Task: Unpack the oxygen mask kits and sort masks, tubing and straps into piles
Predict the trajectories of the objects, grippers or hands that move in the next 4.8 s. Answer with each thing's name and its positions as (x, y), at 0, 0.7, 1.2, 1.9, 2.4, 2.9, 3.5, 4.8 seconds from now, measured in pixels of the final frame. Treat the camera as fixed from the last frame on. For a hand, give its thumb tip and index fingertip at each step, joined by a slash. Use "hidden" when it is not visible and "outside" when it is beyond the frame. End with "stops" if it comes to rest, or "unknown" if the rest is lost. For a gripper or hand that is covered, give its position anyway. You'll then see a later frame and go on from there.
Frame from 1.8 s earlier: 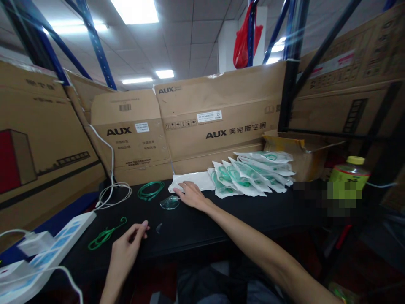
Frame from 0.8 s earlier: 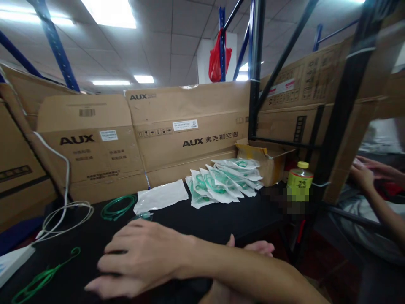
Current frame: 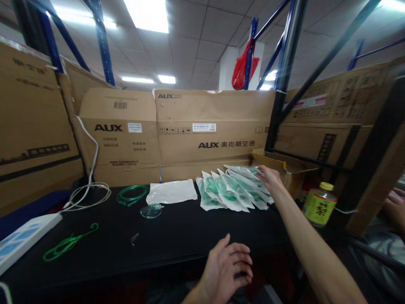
white and clear plastic pouch: (247, 172) (210, 180) (204, 182) (176, 170) (178, 190) stops
coiled green tubing: hidden (209, 180) (210, 189) (231, 202) (237, 201) (238, 202) (238, 207) (208, 217)
clear oxygen mask: hidden (232, 191) (220, 204) (240, 219) (245, 219) (244, 220) (244, 221) (217, 235)
green elastic strap: hidden hidden hidden (231, 226) (236, 225) (236, 225) (236, 227) (208, 242)
left hand: (227, 233)/(248, 251) (203, 172)/(210, 174) (193, 176)/(204, 179) (165, 171)/(169, 177) (176, 179)/(172, 179) (186, 185)/(171, 184) (185, 186)/(169, 186) (172, 209)/(174, 202)
right hand: (259, 161)/(257, 165) (246, 186)/(240, 189) (226, 194)/(224, 193) (244, 216)/(244, 212) (251, 218)/(250, 214) (250, 219)/(247, 213) (251, 220)/(250, 215) (224, 229)/(219, 220)

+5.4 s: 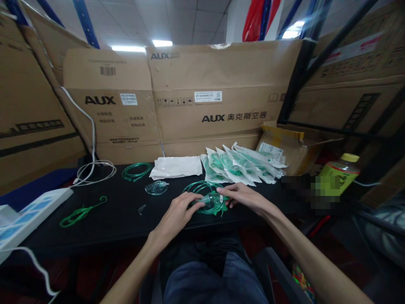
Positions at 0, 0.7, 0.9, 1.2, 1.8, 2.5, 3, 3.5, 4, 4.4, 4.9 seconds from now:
coiled green tubing: (201, 196) (202, 197) (203, 197) (203, 197) (204, 198) (204, 196) (204, 198) (208, 201) (208, 207) (208, 212) (201, 197)
clear oxygen mask: (214, 201) (210, 197) (211, 194) (210, 193) (210, 190) (261, 192) (242, 242) (247, 256) (237, 256) (231, 264) (232, 260)
green elastic strap: (219, 209) (215, 205) (217, 206) (219, 206) (236, 210) (260, 216) (242, 267) (240, 279) (225, 278) (219, 288) (233, 270)
small metal nose clip: (221, 199) hidden hidden hidden hidden (269, 198) (263, 230) (255, 267) (245, 265) (238, 274) hidden
left hand: (203, 205)/(204, 200) (201, 200)/(202, 197) (201, 198)/(201, 195) (199, 194)/(201, 195) (200, 192)/(202, 200) (198, 208)/(200, 195) (205, 210)/(201, 207) (219, 221)/(215, 216) (198, 198)/(195, 192) (196, 203)/(194, 201) (190, 183)/(193, 185)
right hand: (216, 189)/(219, 199) (206, 198)/(202, 197) (206, 196)/(203, 197) (205, 194)/(202, 196) (210, 195)/(204, 192) (253, 180)/(253, 188) (224, 225)/(230, 234) (228, 234)/(225, 242) (218, 216)/(209, 235) (213, 224)/(204, 239) (216, 225)/(207, 241)

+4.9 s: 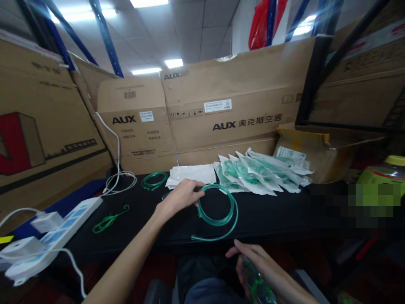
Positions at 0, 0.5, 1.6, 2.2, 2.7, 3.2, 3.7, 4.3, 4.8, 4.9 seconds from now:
coiled green tubing: (216, 207) (148, 152) (157, 180) stops
clear oxygen mask: (256, 280) (262, 293) (265, 290) (259, 234) (227, 199) (224, 199) (221, 200) (223, 203) (230, 202) (234, 200)
green elastic strap: (257, 292) (258, 299) outside (244, 249) (223, 199) (222, 208) (220, 215) (218, 221) (222, 215) (220, 212)
small metal nose clip: hidden hidden (277, 301) (267, 249) (227, 205) hidden hidden hidden hidden hidden
left hand: (205, 192)/(209, 194) (136, 156)/(137, 154) (163, 185)/(156, 179) (167, 171)/(165, 167) (224, 200)/(225, 193) (219, 198)/(216, 196) (219, 198)/(216, 198) (220, 201)/(220, 205) (223, 208)/(221, 215) (219, 199)/(217, 202)
right hand: (234, 238)/(226, 255) (233, 245)/(229, 263) (234, 249)/(230, 268) (243, 202)/(233, 213) (228, 194)/(225, 185) (228, 198)/(226, 192) (222, 199)/(220, 193) (223, 203)/(220, 199) (233, 194)/(230, 195) (232, 195)/(230, 192)

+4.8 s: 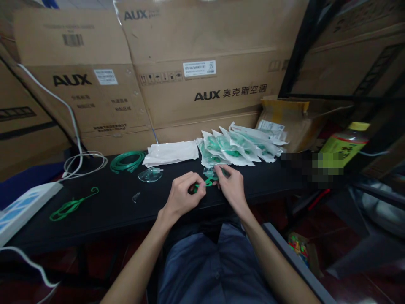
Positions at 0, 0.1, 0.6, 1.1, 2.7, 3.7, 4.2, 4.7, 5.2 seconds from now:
green elastic strap: (200, 186) (198, 182) (201, 187) (200, 186) (93, 194) (74, 205) stops
small metal nose clip: hidden hidden hidden (214, 175) hidden (201, 175) (202, 178) (202, 178) (204, 172)
left hand: (203, 180)/(201, 187) (199, 171)/(197, 175) (206, 180)/(205, 185) (205, 181)/(206, 183) (102, 180)/(82, 175) (202, 171)/(201, 184) (203, 173)/(207, 177) (203, 174)/(205, 171) (202, 172)/(201, 172)
right hand: (214, 166)/(211, 168) (212, 167)/(211, 165) (209, 174)/(213, 168) (205, 181)/(207, 167) (206, 176)/(210, 164) (206, 180)/(209, 156) (208, 174)/(205, 168) stops

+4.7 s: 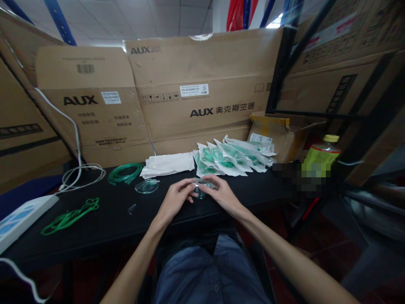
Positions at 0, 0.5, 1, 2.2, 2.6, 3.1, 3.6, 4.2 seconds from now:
clear oxygen mask: (202, 188) (204, 188) (204, 189) (203, 184) (203, 185) (203, 188) (200, 191) (181, 183)
small metal nose clip: (196, 188) (199, 182) (199, 182) (198, 180) (198, 179) (195, 179) (183, 183) (132, 208)
left hand: (197, 185)/(200, 182) (197, 183)/(196, 183) (199, 185)/(200, 187) (197, 181)/(198, 177) (197, 182)/(198, 176) (197, 181)/(196, 176) (181, 183)/(183, 183) (136, 213)/(135, 201)
right hand: (199, 186)/(200, 181) (200, 184)/(200, 180) (202, 183)/(198, 179) (200, 184)/(198, 179) (200, 182)/(198, 180) (201, 181)/(200, 184) (200, 180)/(199, 186) (180, 188)/(180, 179)

